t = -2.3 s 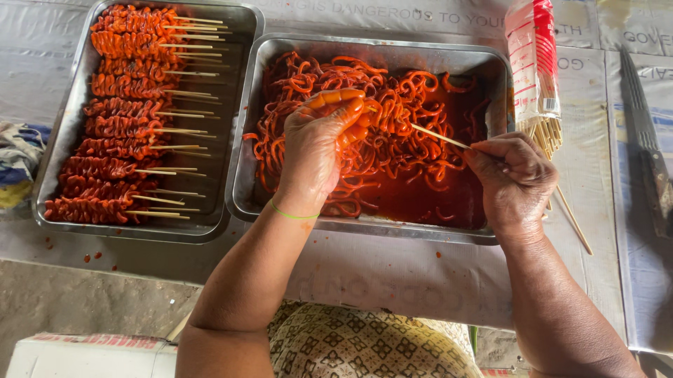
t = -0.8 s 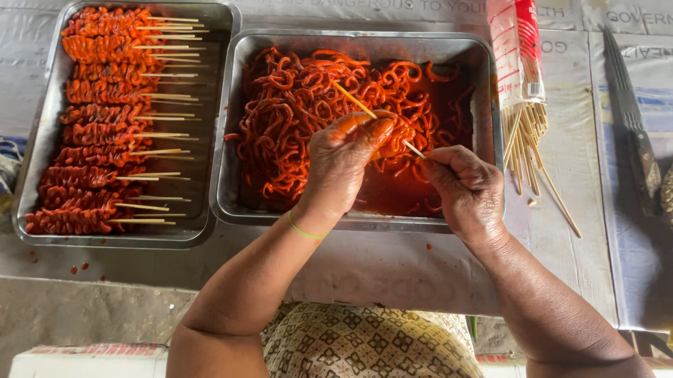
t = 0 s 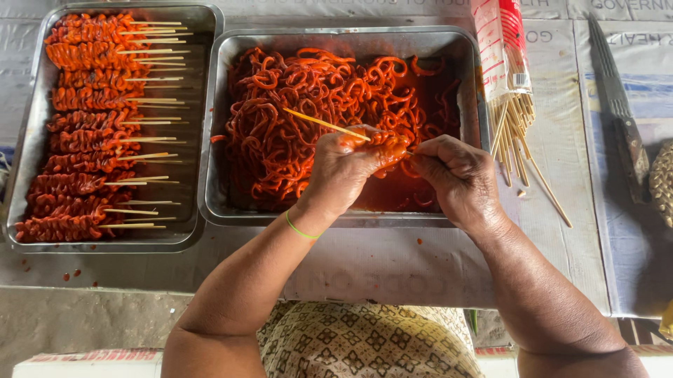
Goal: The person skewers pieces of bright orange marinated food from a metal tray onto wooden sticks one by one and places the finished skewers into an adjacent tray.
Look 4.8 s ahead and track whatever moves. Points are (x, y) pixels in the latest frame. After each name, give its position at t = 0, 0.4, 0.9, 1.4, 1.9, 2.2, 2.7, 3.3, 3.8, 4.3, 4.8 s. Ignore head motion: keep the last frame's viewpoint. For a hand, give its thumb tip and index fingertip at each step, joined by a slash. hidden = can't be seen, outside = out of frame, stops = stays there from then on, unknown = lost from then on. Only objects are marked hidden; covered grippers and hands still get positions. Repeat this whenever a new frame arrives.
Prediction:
wooden skewer with orange food: (363, 138) (357, 138) (514, 56) (516, 59) (521, 57) (506, 49) (425, 96) (395, 121) (395, 123) (417, 113) (405, 119)
orange marinated intestine strand: (389, 147) (378, 141) (514, 56) (516, 59) (521, 59) (507, 57) (435, 105) (410, 131) (408, 132) (431, 123) (423, 126)
orange marinated intestine strand: hidden hidden hidden (417, 137) (424, 120) (406, 44) (336, 115) (322, 112) (330, 114) (342, 117) (331, 114)
left hand: (392, 149)/(397, 142) (402, 154)/(400, 144) (405, 178)/(405, 181) (409, 170)/(410, 170) (430, 136)/(424, 129) (423, 62)/(423, 64) (335, 98)/(339, 89) (311, 89)/(315, 75) (320, 96)/(325, 83) (343, 107)/(348, 96) (323, 97)/(327, 88)
right hand: (413, 161)/(416, 156) (410, 162)/(414, 157) (524, 101)/(524, 104) (524, 99)/(523, 105) (529, 103)/(526, 106) (514, 111)/(514, 110) (457, 132)/(454, 129) (434, 142)/(435, 142) (427, 144)/(429, 147) (452, 133)/(453, 137) (445, 135)/(452, 135)

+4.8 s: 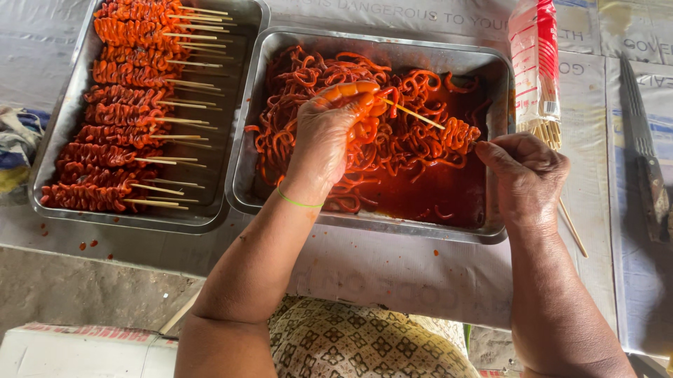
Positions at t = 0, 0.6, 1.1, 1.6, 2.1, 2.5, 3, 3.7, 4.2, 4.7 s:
orange marinated intestine strand: (460, 135) (451, 138) (460, 128) (459, 133) (456, 136) (454, 137) (446, 141) (458, 138) stops
orange marinated intestine strand: (371, 113) (379, 117) (386, 101) (383, 103) (385, 108) (383, 109) (384, 107) (387, 112) stops
left hand: (366, 95)/(371, 86) (374, 99)/(379, 90) (380, 107)/(390, 84) (367, 98)/(370, 77) (365, 96)/(371, 87) (363, 95)/(373, 85) (368, 98)/(377, 87) (384, 108)/(386, 97) (365, 104)/(373, 86) (372, 108)/(375, 94)
right hand: (481, 147)/(488, 147) (471, 149)/(477, 149) (480, 146)/(485, 142) (482, 145)/(483, 143) (480, 147)/(479, 145) (479, 148)/(478, 145) (468, 152)/(470, 149) (478, 148)/(481, 149) (484, 146)/(490, 143) (482, 147)/(488, 144)

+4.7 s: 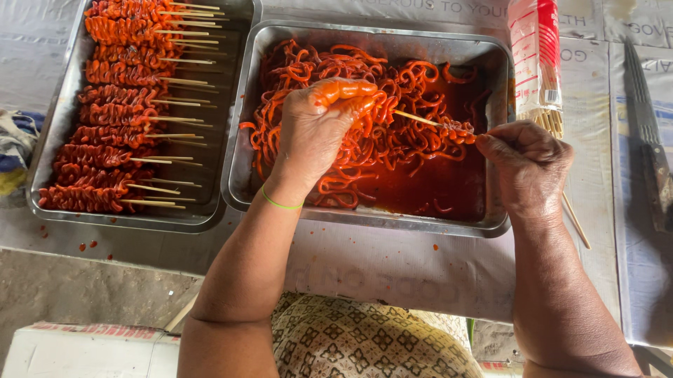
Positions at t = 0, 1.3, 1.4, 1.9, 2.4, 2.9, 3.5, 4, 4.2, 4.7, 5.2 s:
wooden skewer with orange food: (435, 124) (440, 121) (441, 121) (433, 123) (423, 126) (411, 125) (402, 134) (399, 133) (408, 131) (561, 64) (577, 65)
orange marinated intestine strand: (456, 131) (461, 128) (461, 128) (452, 132) (438, 135) (437, 137) hidden hidden hidden hidden hidden
orange marinated intestine strand: (381, 108) (398, 111) (399, 111) (396, 108) (388, 110) (411, 129) (414, 141) (412, 141) (416, 136) (561, 51) (578, 54)
orange marinated intestine strand: hidden hidden hidden hidden hidden hidden hidden hidden hidden (460, 153) (472, 97)
left hand: (368, 102)/(371, 87) (359, 93)/(367, 86) (360, 95)/(367, 86) (377, 101)/(378, 90) (375, 101)/(383, 88) (398, 122)/(404, 111) (410, 139)/(415, 127) (406, 132)/(410, 128) (409, 124)/(414, 117) (461, 153)/(454, 148) (463, 88)/(470, 88)
right hand: (483, 140)/(489, 136) (484, 139)/(494, 134) (483, 140)/(495, 134) (472, 145)/(484, 138) (457, 150)/(458, 147) (455, 150)/(462, 152) (447, 156)/(455, 155) (445, 154)/(453, 156) (448, 150)/(457, 152) (563, 104)/(564, 111) (579, 102)/(577, 111)

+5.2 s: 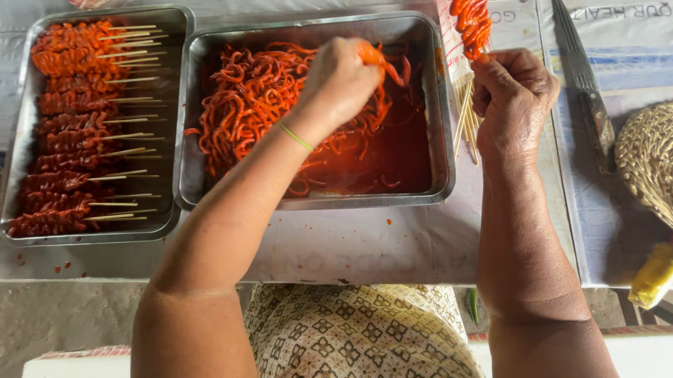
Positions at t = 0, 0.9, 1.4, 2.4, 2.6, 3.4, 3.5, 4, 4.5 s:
wooden skewer with orange food: (471, 21) (374, 63) (348, 101) (349, 101) (345, 101) (356, 100) (355, 101) (351, 100) (349, 99)
orange marinated intestine strand: (469, 11) (377, 65) hidden hidden hidden hidden hidden hidden hidden
orange marinated intestine strand: (387, 71) (283, 94) (267, 93) (277, 100) (288, 102) (290, 96) (292, 96) (290, 95) (302, 102)
left hand: (376, 65)/(384, 63) (283, 76)/(282, 66) (259, 73)/(261, 61) (264, 79)/(269, 63) (277, 79)/(288, 70) (275, 81)/(282, 69) (276, 81)/(282, 67) (275, 78)/(280, 66) (297, 88)/(306, 80)
right hand: (482, 57)/(483, 66) (409, 97)/(409, 98) (392, 122)/(394, 119) (389, 125)/(391, 121) (384, 126)/(385, 122) (399, 114)/(404, 113) (398, 114)/(404, 113) (392, 117)/(395, 117) (389, 120)/(392, 123)

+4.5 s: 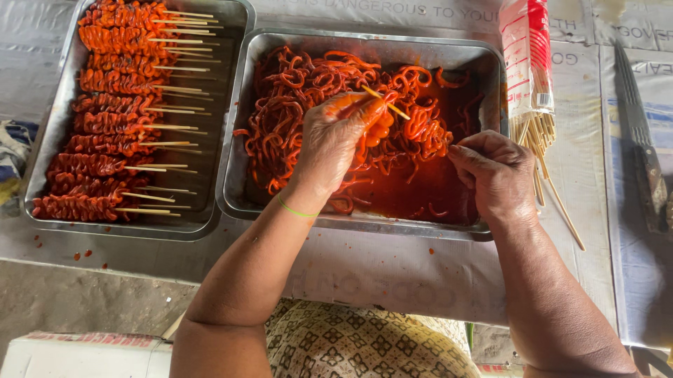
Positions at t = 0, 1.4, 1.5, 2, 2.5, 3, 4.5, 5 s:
wooden skewer with orange food: (415, 122) (415, 121) (413, 121) (422, 126) (431, 123) (417, 123) (424, 121) (415, 123)
orange marinated intestine strand: (379, 121) (379, 119) (376, 117) (380, 114) (384, 110) (378, 106) (385, 107) (376, 107)
left hand: (378, 107)/(385, 99) (375, 106)/(377, 99) (374, 106)/(378, 100) (360, 98)/(363, 93) (355, 97)/(361, 86) (354, 100)/(357, 87) (359, 98)/(361, 86) (367, 104)/(366, 94)
right hand: (455, 149)/(457, 153) (455, 148)/(465, 147) (457, 150)/(461, 146) (464, 148)/(470, 140) (478, 143)/(487, 138) (456, 149)/(460, 142) (470, 144)/(478, 136) (453, 146)/(456, 142)

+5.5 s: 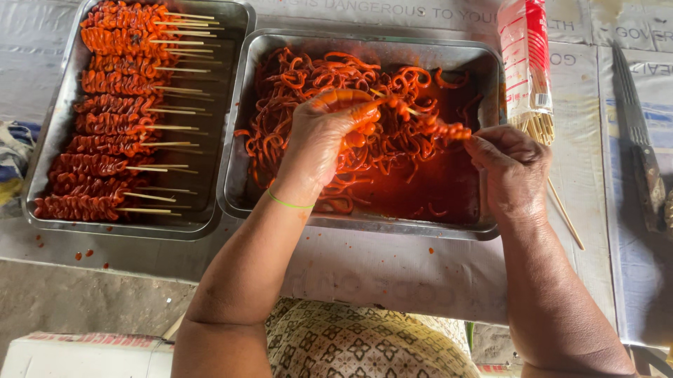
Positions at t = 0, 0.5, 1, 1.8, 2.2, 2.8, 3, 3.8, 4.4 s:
wooden skewer with orange food: (424, 118) (427, 123) (418, 124) (427, 126) (424, 125) (404, 124) (403, 124) (393, 129) (538, 57)
orange marinated intestine strand: (389, 105) (392, 109) (386, 110) (390, 114) (390, 113) (379, 106) (378, 105) (383, 122) hidden
left hand: (367, 105)/(369, 99) (356, 96)/(361, 88) (369, 106)/(373, 95) (357, 99)/(362, 93) (359, 99)/(362, 91) (362, 99)/(364, 88) (364, 101)/(367, 90) (391, 129)/(390, 113) (405, 152)/(415, 141)
right hand: (469, 140)/(471, 138) (473, 143)/(480, 140) (463, 147)/(465, 145) (477, 144)/(490, 140) (472, 147)/(483, 141) (445, 157)/(446, 155) (444, 157)/(445, 154) (442, 159)/(445, 157) (533, 108)/(533, 118)

